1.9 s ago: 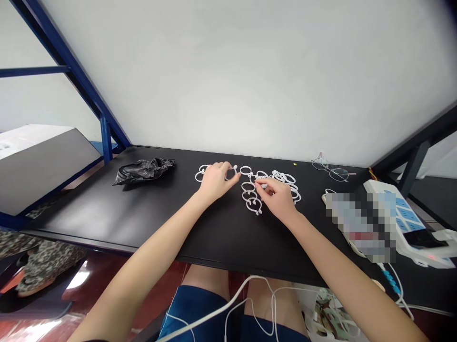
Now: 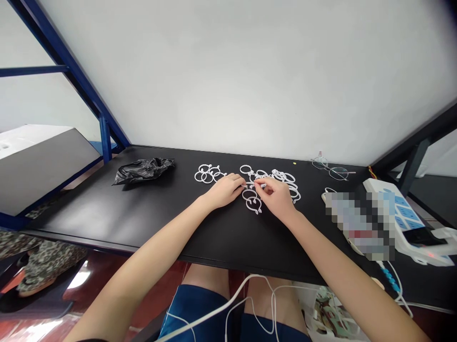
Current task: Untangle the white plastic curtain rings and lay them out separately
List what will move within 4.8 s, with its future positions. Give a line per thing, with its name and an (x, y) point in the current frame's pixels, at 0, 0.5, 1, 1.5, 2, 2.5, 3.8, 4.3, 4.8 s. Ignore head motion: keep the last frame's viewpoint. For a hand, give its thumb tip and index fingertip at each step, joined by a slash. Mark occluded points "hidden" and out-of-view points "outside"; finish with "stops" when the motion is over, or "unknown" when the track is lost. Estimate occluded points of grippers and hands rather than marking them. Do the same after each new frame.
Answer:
left hand: (243, 187)/(246, 189) (247, 186)/(246, 186) (249, 187)/(246, 189) (250, 190)/(246, 191) (251, 189)/(249, 188) (252, 191)/(252, 178) (251, 189)/(253, 182) stops

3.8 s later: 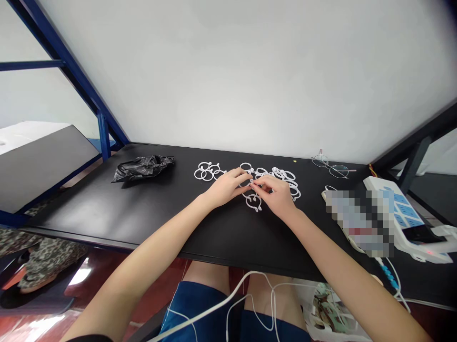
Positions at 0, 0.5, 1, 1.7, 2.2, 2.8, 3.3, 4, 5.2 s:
white plastic curtain ring: (246, 181) (245, 182) (245, 182) (245, 182) (245, 182) (236, 173) (218, 172) (220, 175) (220, 176)
left hand: (251, 187)/(253, 180) (251, 188)/(254, 181) (251, 188)/(254, 183) (251, 188)/(254, 182) (250, 187)/(253, 180) (239, 177)/(242, 170) (218, 172)/(216, 168) (225, 175)/(217, 170) (247, 191)/(246, 190)

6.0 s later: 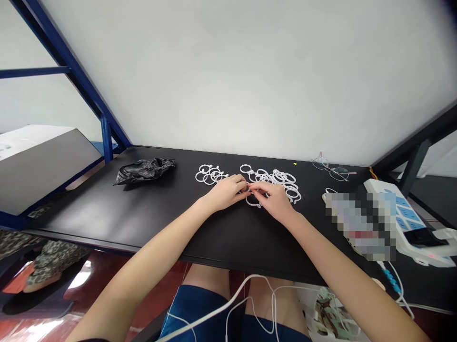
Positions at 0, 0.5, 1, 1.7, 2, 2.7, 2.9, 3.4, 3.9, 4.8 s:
left hand: (251, 193)/(245, 193) (251, 191)/(246, 185) (252, 189)/(251, 180) (253, 191)/(254, 185) (254, 189)/(255, 186) (255, 188)/(254, 187) (255, 188)/(253, 187) (255, 189)/(254, 186) stops
right hand: (254, 190)/(247, 191) (255, 186)/(252, 188) (253, 185)/(252, 184) (255, 185)/(253, 187) (254, 185)/(254, 186) (253, 185)/(253, 186) (253, 186)/(253, 187) (253, 186)/(253, 186) (254, 185)/(253, 186) (257, 182)/(255, 182)

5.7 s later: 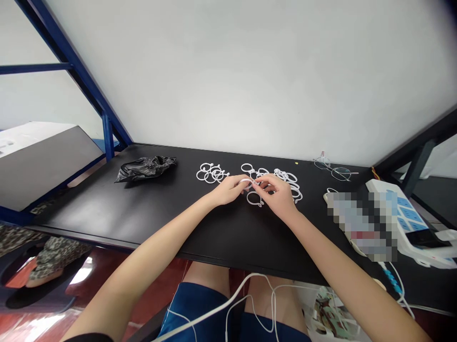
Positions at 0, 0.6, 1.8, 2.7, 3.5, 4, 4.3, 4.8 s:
white plastic curtain ring: (246, 183) (246, 184) (212, 163) (213, 168) hidden hidden hidden hidden
white plastic curtain ring: (254, 198) (254, 198) (254, 198) (254, 198) (253, 197) (245, 197) (244, 195) (243, 191)
left hand: (251, 180)/(256, 186) (254, 188)/(253, 189) (212, 161)/(214, 160) (215, 166)/(218, 166) (248, 196)/(252, 196) (240, 191)/(246, 194) (240, 188)/(248, 189) (241, 186)/(247, 188)

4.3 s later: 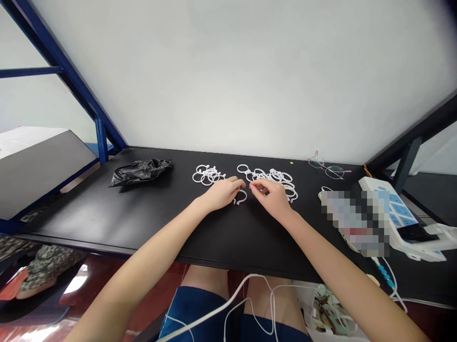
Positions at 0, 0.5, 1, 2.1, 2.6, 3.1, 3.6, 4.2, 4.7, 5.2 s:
white plastic curtain ring: (240, 196) (239, 192) (245, 183) (239, 180) (243, 190) (248, 189) (248, 191) hidden hidden (247, 188)
left hand: (236, 188)/(244, 189) (237, 187)/(243, 189) (245, 180)/(244, 179) (242, 168)/(235, 185) (244, 181)/(237, 190) (248, 184)/(236, 193) (249, 187)/(238, 197) (250, 187)/(239, 202) (248, 190)/(240, 202) (252, 189)/(252, 193)
right hand: (252, 186)/(250, 188) (252, 186)/(250, 189) (255, 176)/(249, 181) (246, 214)/(249, 228) (246, 194)/(254, 205) (257, 173)/(262, 198) (248, 180)/(263, 199) (246, 183)/(260, 202) (246, 183)/(259, 203) (250, 180)/(258, 199)

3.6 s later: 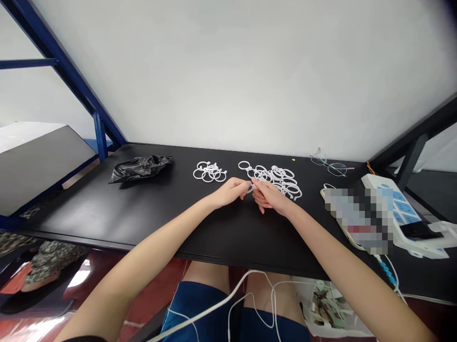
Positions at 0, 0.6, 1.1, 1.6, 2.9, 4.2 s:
left hand: (251, 184)/(239, 194) (252, 184)/(240, 198) (249, 187)/(241, 198) (253, 186)/(254, 190) (249, 175)/(245, 195) (251, 182)/(245, 196)
right hand: (250, 176)/(265, 196) (247, 180)/(262, 199) (248, 180)/(261, 200) (252, 177)/(260, 196) (250, 184)/(254, 200) (251, 182)/(257, 199)

